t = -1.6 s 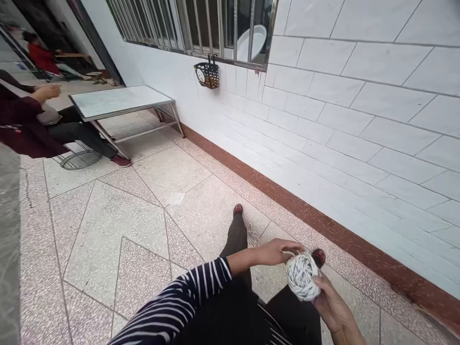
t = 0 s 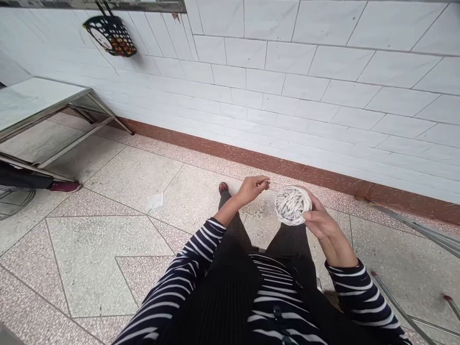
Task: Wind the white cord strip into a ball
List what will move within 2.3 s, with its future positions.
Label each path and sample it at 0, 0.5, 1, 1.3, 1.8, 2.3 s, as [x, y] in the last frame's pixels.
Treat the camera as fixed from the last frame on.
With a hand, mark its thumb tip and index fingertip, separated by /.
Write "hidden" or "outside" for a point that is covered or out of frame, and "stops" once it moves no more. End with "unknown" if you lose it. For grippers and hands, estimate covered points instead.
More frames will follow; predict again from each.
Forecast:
white cord ball: [293, 205] [314, 203] [340, 200] [298, 189] [290, 200] [287, 203]
left hand: [266, 183]/[269, 188] [253, 190]/[257, 194] [277, 184]/[282, 182] [278, 184]/[284, 181] [273, 180]/[273, 186] [264, 180]/[266, 185]

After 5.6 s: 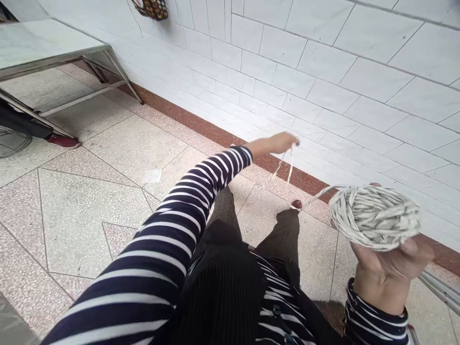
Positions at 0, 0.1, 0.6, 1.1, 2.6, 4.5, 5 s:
white cord ball: hidden [352, 208] [292, 200] [300, 202] [312, 192] hidden [376, 260]
left hand: [292, 146]/[299, 147] [280, 165]/[285, 165] [285, 195]/[290, 196] [282, 195]/[284, 198] [279, 196]/[277, 207] [254, 166]/[251, 170] [278, 113]/[283, 118]

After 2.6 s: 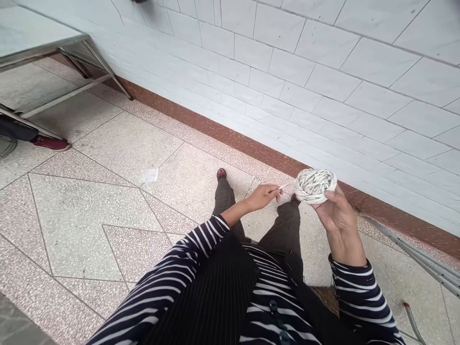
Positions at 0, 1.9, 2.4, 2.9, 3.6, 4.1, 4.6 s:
white cord ball: [316, 186] hidden [382, 250] [349, 238] [357, 236] [318, 209] [299, 218]
left hand: [280, 191]/[279, 201] [253, 161]/[250, 164] [276, 102]/[282, 108] [284, 65]/[284, 93] [276, 143]/[284, 143] [288, 188]/[291, 189] [290, 200]/[291, 203]

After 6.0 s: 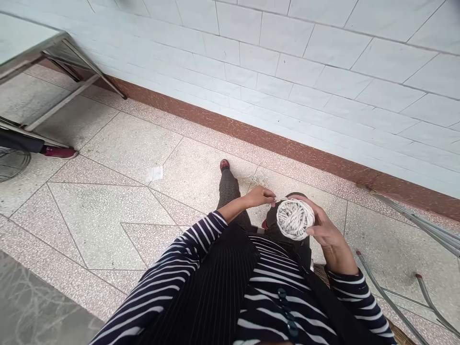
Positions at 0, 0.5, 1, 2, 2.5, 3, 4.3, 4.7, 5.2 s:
white cord ball: [295, 218] [295, 226] [290, 204] [290, 195] [283, 202] [310, 203] [320, 199] [317, 198] [291, 182]
right hand: [304, 230]/[291, 198] [308, 239]/[292, 205] [294, 218]/[293, 190] [283, 208]/[298, 184] [278, 216]/[293, 191] [302, 215]/[323, 186] [310, 211]/[331, 184] [309, 210]/[329, 182] [286, 190]/[294, 172]

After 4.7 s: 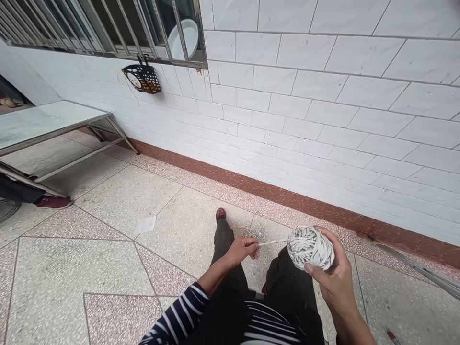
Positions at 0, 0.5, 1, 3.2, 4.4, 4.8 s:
white cord ball: [310, 249] [288, 232] [266, 271] [355, 314] [293, 281] [271, 281]
left hand: [263, 246]/[259, 255] [269, 261]/[265, 271] [263, 255]/[262, 261] [253, 166]/[258, 170] [256, 201]/[261, 196] [268, 259]/[274, 257]
right hand: [305, 262]/[319, 232] [284, 241]/[289, 222] [270, 279]/[261, 258] [358, 314]/[332, 274] [294, 296]/[286, 258] [276, 287]/[266, 256]

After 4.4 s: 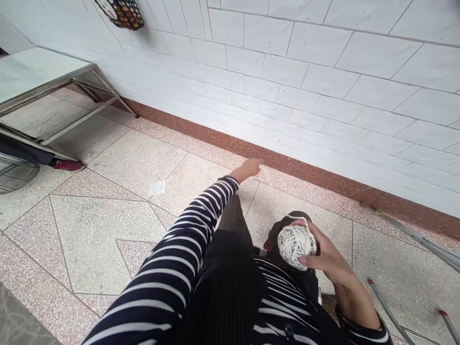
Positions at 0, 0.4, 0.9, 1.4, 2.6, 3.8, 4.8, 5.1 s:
white cord ball: [297, 246] [275, 245] [278, 248] [285, 249] [289, 227] [288, 229] [308, 220] [299, 223]
left hand: [262, 169]/[267, 164] [272, 225]/[278, 223] [266, 221]/[267, 225] [264, 214]/[264, 223] [277, 228]/[278, 229] [279, 235]/[276, 233] [269, 209]/[269, 212] [278, 211]/[280, 214]
right hand: [297, 260]/[291, 225] [280, 250]/[270, 223] [288, 257]/[275, 226] [298, 262]/[282, 222] [291, 236]/[291, 215] [288, 241]/[288, 218] [319, 225]/[298, 200] [308, 231]/[297, 204]

